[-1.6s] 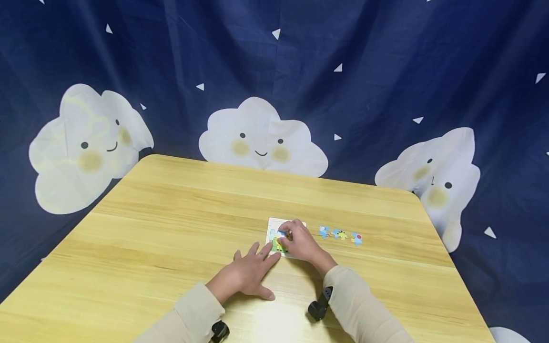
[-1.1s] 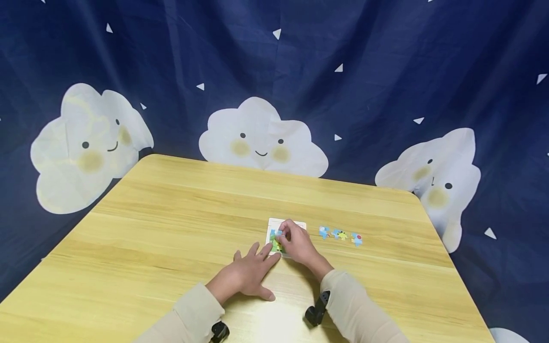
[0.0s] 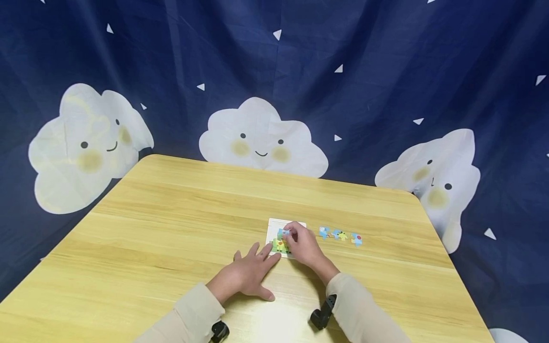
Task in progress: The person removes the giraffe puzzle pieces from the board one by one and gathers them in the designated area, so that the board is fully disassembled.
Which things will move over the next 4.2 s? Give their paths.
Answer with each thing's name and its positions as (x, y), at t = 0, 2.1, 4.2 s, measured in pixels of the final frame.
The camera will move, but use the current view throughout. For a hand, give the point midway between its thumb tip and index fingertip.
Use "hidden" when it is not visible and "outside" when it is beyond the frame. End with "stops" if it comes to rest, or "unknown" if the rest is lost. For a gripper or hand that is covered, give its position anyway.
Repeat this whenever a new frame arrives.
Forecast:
blue, green and yellow puzzle piece: (283, 233) (323, 245) (326, 247)
right hand: (282, 234) (325, 243) (283, 238)

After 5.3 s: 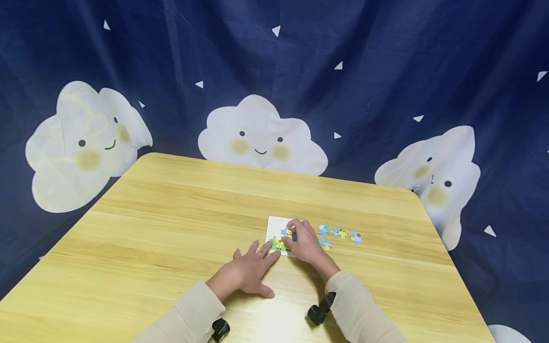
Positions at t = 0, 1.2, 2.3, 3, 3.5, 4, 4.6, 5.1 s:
yellow giraffe body puzzle piece: (287, 233) (290, 231) (315, 238) (337, 244) stops
right hand: (283, 234) (286, 230) (310, 238) (332, 244) (340, 246) stops

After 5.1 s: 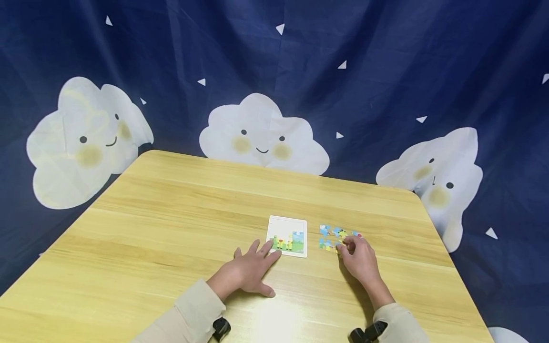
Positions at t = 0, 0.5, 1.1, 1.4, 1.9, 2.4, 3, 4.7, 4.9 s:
right hand: (340, 245) (324, 238) (303, 239) (296, 239) stops

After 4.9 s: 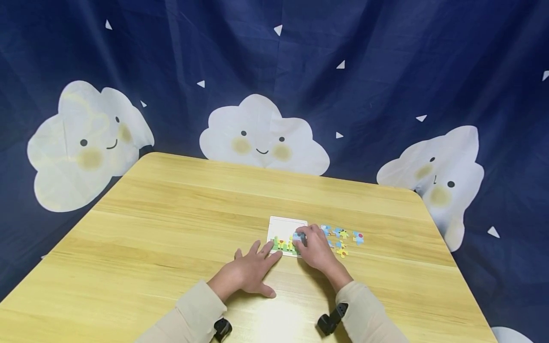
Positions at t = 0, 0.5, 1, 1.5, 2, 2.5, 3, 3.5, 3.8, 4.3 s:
light blue puzzle piece with green edge: (298, 236) (299, 236) (300, 234) (297, 234) (305, 232) (329, 235) (350, 244) (362, 253) (362, 253) hidden
right hand: (293, 238) (293, 237) (294, 235) (292, 236) (300, 230) (324, 233) (345, 242) (359, 251) (359, 252) (353, 242)

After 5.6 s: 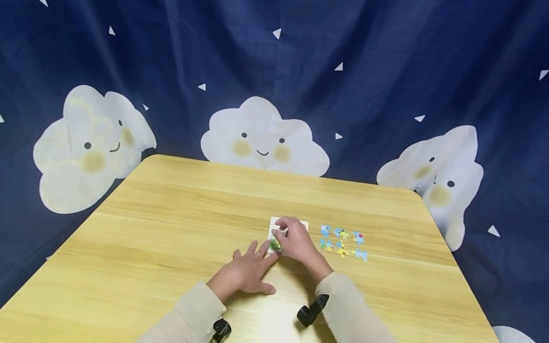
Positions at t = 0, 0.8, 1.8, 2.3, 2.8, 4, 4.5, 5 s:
green corner puzzle piece: (274, 244) (275, 244) (276, 243) (277, 241) (285, 239) (322, 254) (325, 263) (325, 264)
right hand: (272, 229) (269, 234) (274, 240) (275, 238) (283, 235) (319, 249) (324, 259) (325, 263)

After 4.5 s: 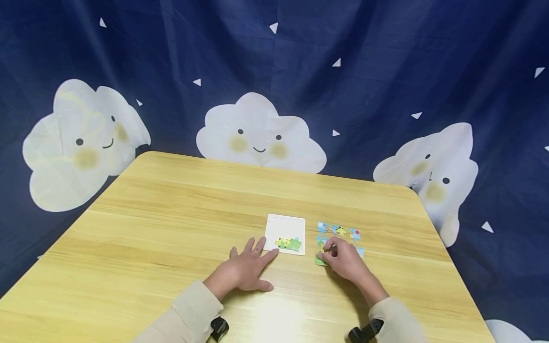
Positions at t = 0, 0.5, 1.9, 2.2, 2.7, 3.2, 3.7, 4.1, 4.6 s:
right hand: (321, 256) (321, 259) (292, 245) (284, 243) (280, 245) (280, 245) (279, 244) (279, 242) (278, 237)

